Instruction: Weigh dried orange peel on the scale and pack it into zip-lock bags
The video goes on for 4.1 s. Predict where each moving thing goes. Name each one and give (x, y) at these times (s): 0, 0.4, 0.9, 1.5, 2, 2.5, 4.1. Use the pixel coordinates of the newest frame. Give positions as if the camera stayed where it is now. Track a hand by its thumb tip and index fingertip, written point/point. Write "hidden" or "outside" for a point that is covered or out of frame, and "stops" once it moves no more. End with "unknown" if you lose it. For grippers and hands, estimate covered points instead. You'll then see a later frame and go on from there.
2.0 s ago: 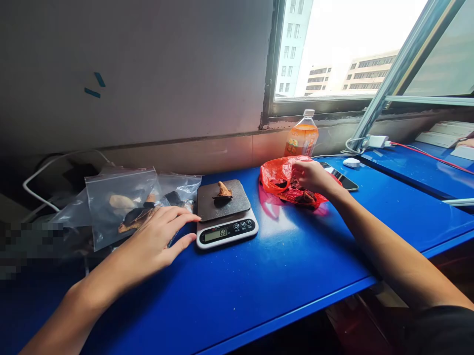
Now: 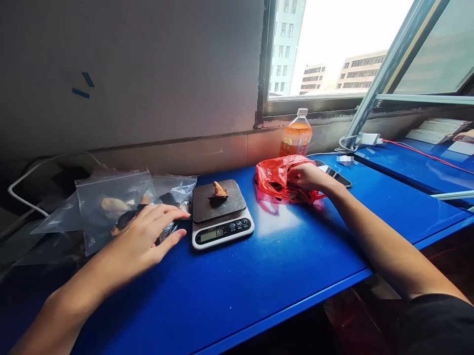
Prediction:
curled brown dried peel piece: hidden hidden hidden hidden hidden (294, 170) (233, 204)
right hand: (295, 180)/(288, 182) (293, 186)/(285, 186) (293, 174)/(292, 180) (293, 181)/(290, 186) (300, 179)/(296, 182) (303, 174)/(295, 173) (296, 178)/(293, 177)

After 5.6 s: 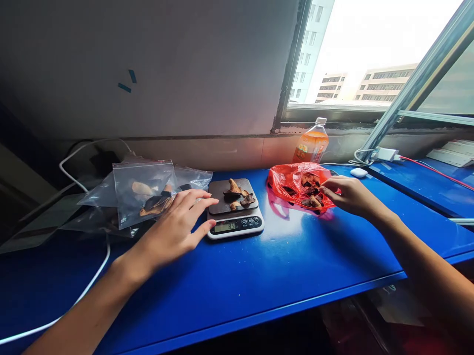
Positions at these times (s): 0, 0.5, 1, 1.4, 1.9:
flat tan dried peel piece: hidden hidden (307, 180) (243, 198) (243, 198)
left hand: (215, 220)/(218, 205) (230, 220)/(232, 208) (211, 207)/(212, 200) (210, 207)/(212, 199) (218, 212)/(222, 200)

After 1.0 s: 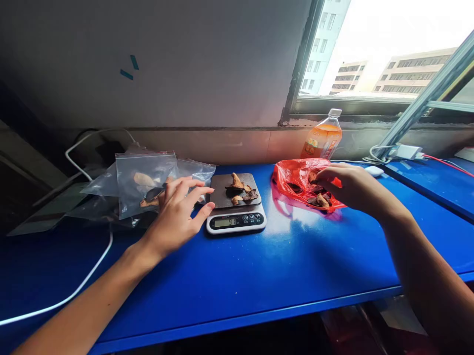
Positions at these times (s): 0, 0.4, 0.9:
flat tan dried peel piece: (314, 177) (243, 193) (243, 193)
right hand: (317, 182)/(314, 188) (262, 179)/(249, 175) unknown

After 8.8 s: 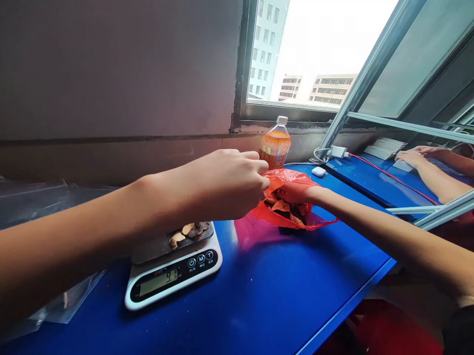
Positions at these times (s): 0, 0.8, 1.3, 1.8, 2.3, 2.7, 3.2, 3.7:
red plastic bag: (287, 199) (281, 198) (276, 207) stops
small dark dried peel sliver: hidden hidden (225, 224) (191, 237) (165, 248) stops
left hand: (250, 190)/(244, 199) (242, 195)/(239, 198) (209, 213)/(217, 201) (109, 272)/(127, 257) (108, 279)/(127, 263) (124, 286)/(132, 264) (125, 317)/(136, 285) (127, 318)/(138, 285)

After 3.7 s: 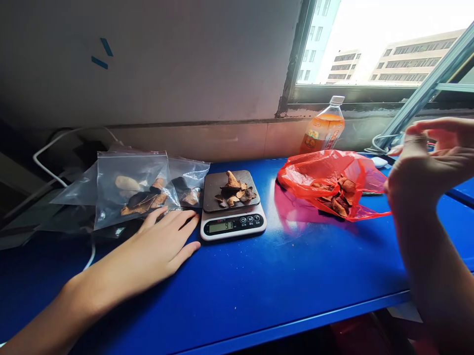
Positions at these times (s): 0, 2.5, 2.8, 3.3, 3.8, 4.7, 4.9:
right hand: (404, 142)/(401, 129) (344, 187)/(346, 192) (327, 190)/(330, 195) (329, 187)/(331, 193) (330, 175)/(332, 181) (333, 185)/(332, 190) unknown

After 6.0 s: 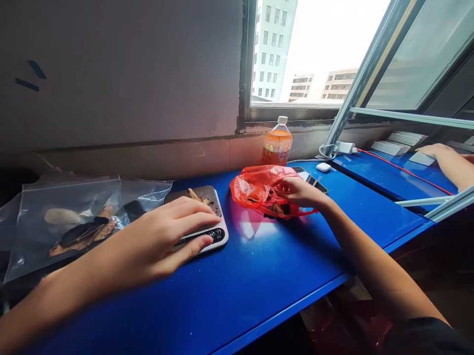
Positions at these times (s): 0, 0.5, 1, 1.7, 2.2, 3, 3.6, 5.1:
small dark dried peel sliver: (182, 224) (182, 224) (182, 224) (182, 224) (174, 231) (232, 193) (222, 201) hidden
pointed orange dried peel piece: hidden hidden hidden (171, 213) (175, 214) (168, 212) (177, 221) (178, 232)
left hand: (209, 239)/(222, 229) (164, 242)/(179, 228) (169, 255)/(174, 225) (149, 224)/(157, 219) (148, 226)/(155, 221) (143, 225)/(152, 220) (157, 228)/(165, 226) unknown
right hand: (280, 196)/(277, 195) (287, 181)/(288, 178) (191, 234)/(180, 238) (198, 230)/(192, 226) (185, 233)/(173, 241) (240, 198)/(232, 195) (232, 207)/(221, 205) unknown

